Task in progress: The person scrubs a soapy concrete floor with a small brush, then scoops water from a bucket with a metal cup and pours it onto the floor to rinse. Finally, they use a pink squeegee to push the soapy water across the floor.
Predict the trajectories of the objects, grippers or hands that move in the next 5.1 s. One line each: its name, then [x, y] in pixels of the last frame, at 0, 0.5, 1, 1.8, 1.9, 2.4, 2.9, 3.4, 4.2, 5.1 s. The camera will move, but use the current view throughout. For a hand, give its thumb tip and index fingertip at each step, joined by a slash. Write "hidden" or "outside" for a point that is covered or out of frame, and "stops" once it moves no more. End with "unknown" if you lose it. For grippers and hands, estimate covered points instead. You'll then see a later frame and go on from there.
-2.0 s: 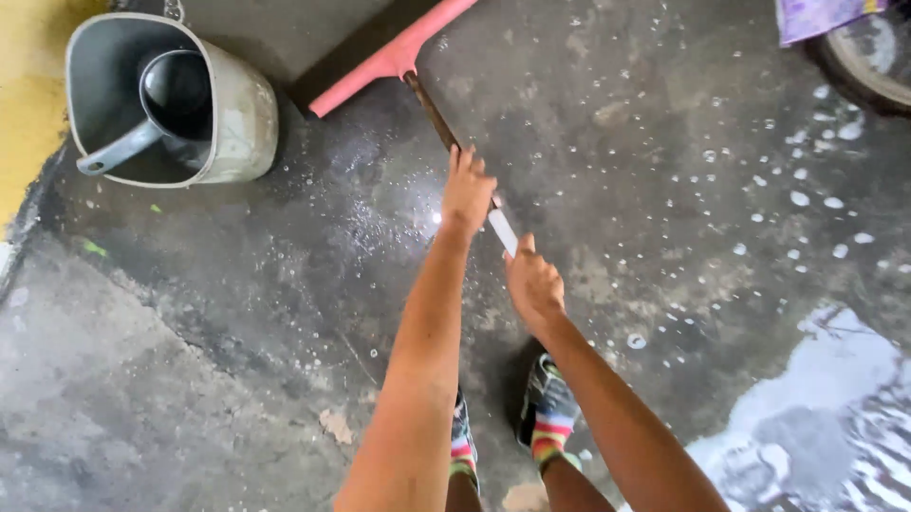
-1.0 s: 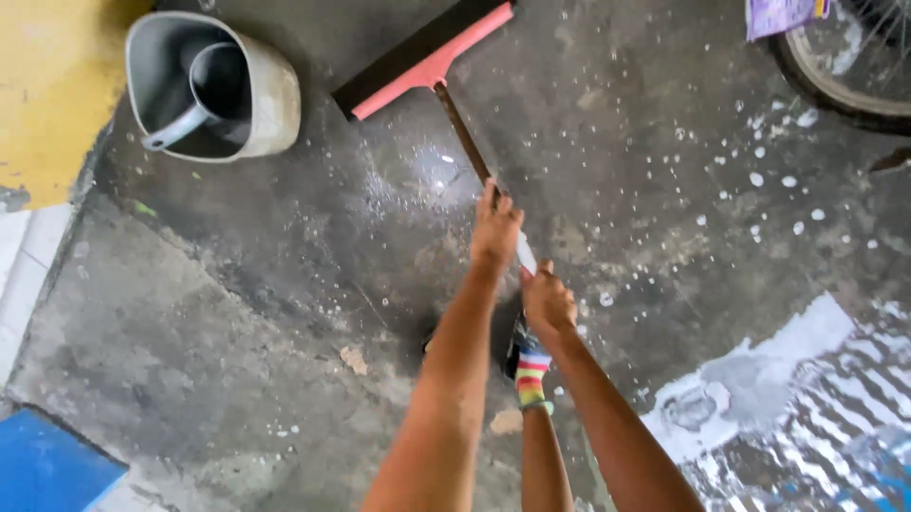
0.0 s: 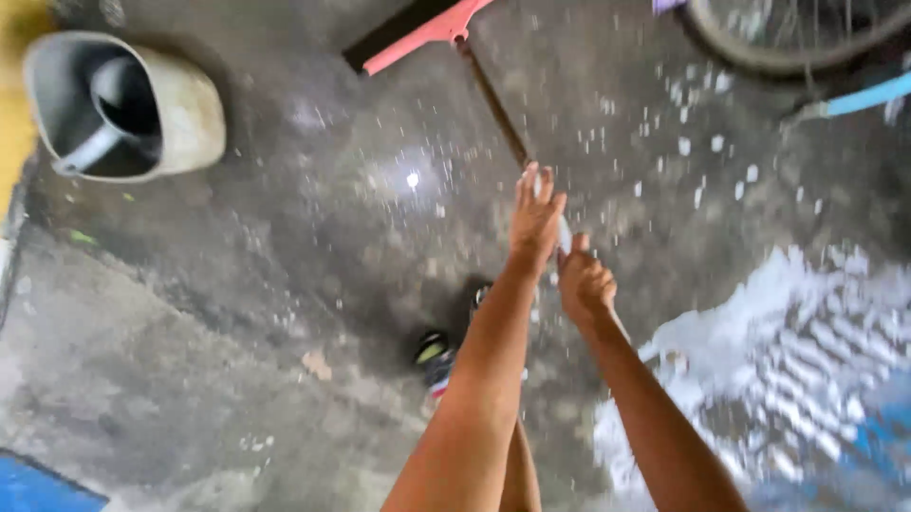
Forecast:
pink floor squeegee with long handle: [501, 114] [448, 152] [439, 213] [620, 171] [632, 177] [730, 270] [695, 333] [414, 260] [301, 381] [223, 372]
left hand: [557, 207]/[562, 198] [520, 228]/[479, 208] [510, 277]/[507, 269] [650, 257]/[650, 247] [659, 256]/[656, 251] [756, 387]/[758, 371] [749, 444]/[755, 422] [478, 297]/[477, 280] [389, 425]/[362, 398] [343, 414]/[338, 402]
right hand: [550, 242]/[585, 256] [523, 307]/[542, 290] [537, 335]/[527, 318] [671, 319]/[667, 288] [682, 328]/[677, 298] [748, 440]/[750, 408] [747, 500]/[751, 471] [512, 338]/[493, 311] [429, 441]/[411, 419] [357, 453]/[355, 424]

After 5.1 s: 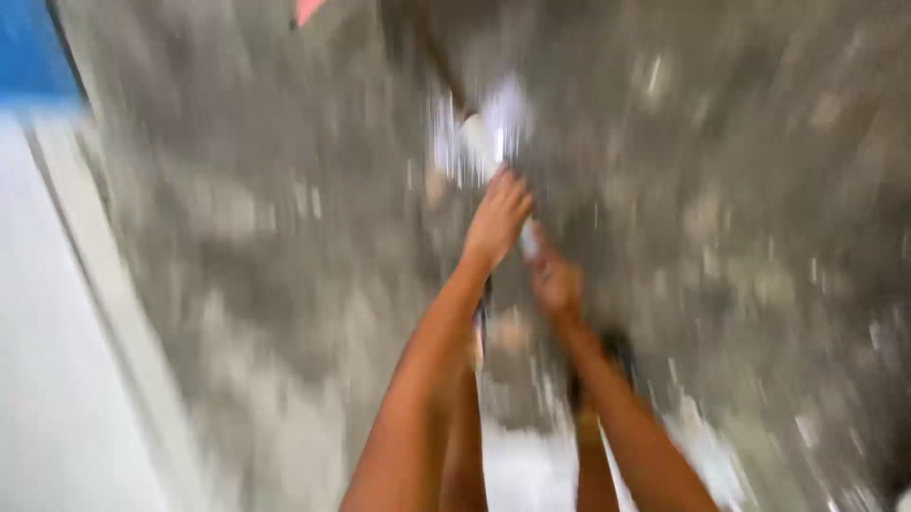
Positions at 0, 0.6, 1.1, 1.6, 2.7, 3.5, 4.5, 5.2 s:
pink floor squeegee with long handle: [446, 74] outside [429, 81] [514, 227] [655, 388] [750, 319] [796, 260] [849, 434]
left hand: [524, 211]/[530, 196] [433, 102]/[442, 85] [477, 174]/[485, 165] [562, 291]/[563, 285] [722, 479]/[725, 486] [789, 391]/[798, 390] [808, 337]/[805, 330] outside
right hand: [531, 254]/[534, 228] [445, 161]/[438, 122] [508, 278]/[505, 244] [601, 390]/[597, 361] outside [798, 453]/[805, 446] [836, 387]/[837, 390] outside

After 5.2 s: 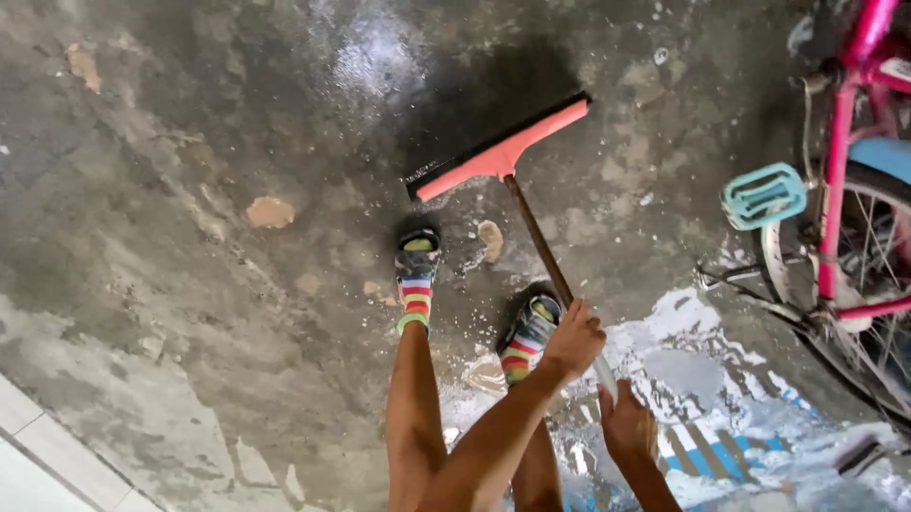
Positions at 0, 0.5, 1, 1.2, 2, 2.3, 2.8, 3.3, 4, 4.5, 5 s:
pink floor squeegee with long handle: [545, 253] [564, 93] [643, 117] [647, 111] [676, 192] [672, 221] [628, 203] [614, 254] [443, 170] [456, 364] [315, 322]
left hand: [588, 335]/[592, 336] [558, 72]/[565, 57] [649, 207]/[640, 172] [637, 153]/[647, 143] [652, 195]/[651, 199] [642, 276]/[649, 270] [656, 315]/[643, 269] [649, 352]/[620, 307] [484, 230]/[476, 215] [498, 462]/[495, 441] unknown
right hand: [601, 380]/[609, 384] [559, 114]/[568, 82] [622, 255]/[632, 237] [632, 183]/[648, 160] [655, 214]/[681, 200] [634, 290]/[646, 278] [586, 329]/[594, 310] [621, 381]/[622, 360] [491, 261]/[485, 227] [525, 475]/[525, 445] [321, 327]/[311, 310]

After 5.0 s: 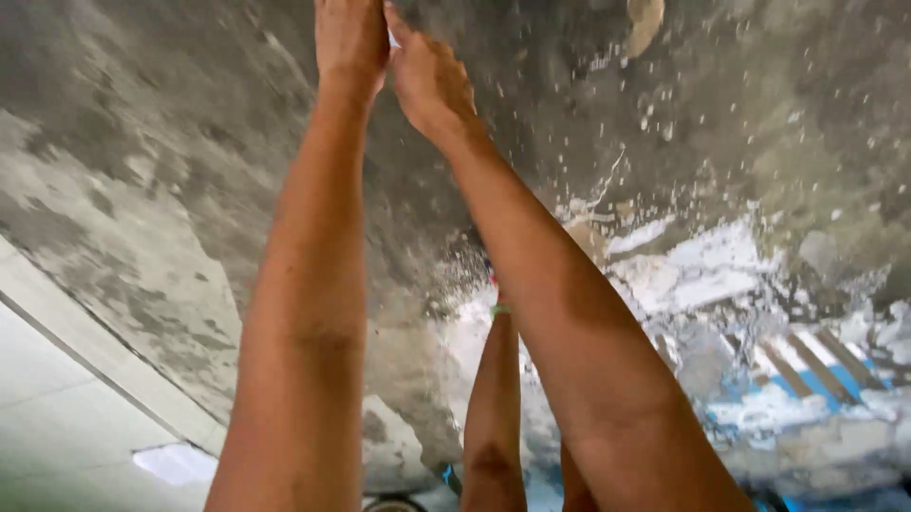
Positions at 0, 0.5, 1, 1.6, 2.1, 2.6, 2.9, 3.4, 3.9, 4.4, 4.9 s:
pink floor squeegee with long handle: [391, 38] [540, 223] [468, 241] [548, 332] [645, 212] [559, 315] [377, 322] [506, 392] [425, 449] [621, 454] [694, 405]
right hand: [400, 51]/[386, 8] [631, 354]/[626, 322] [586, 364]/[578, 340] [652, 470]/[648, 446] [673, 338]/[673, 308] [667, 447]/[661, 425] [500, 369]/[484, 351] [622, 498]/[608, 469] [525, 495]/[506, 484] outside outside/[799, 482]

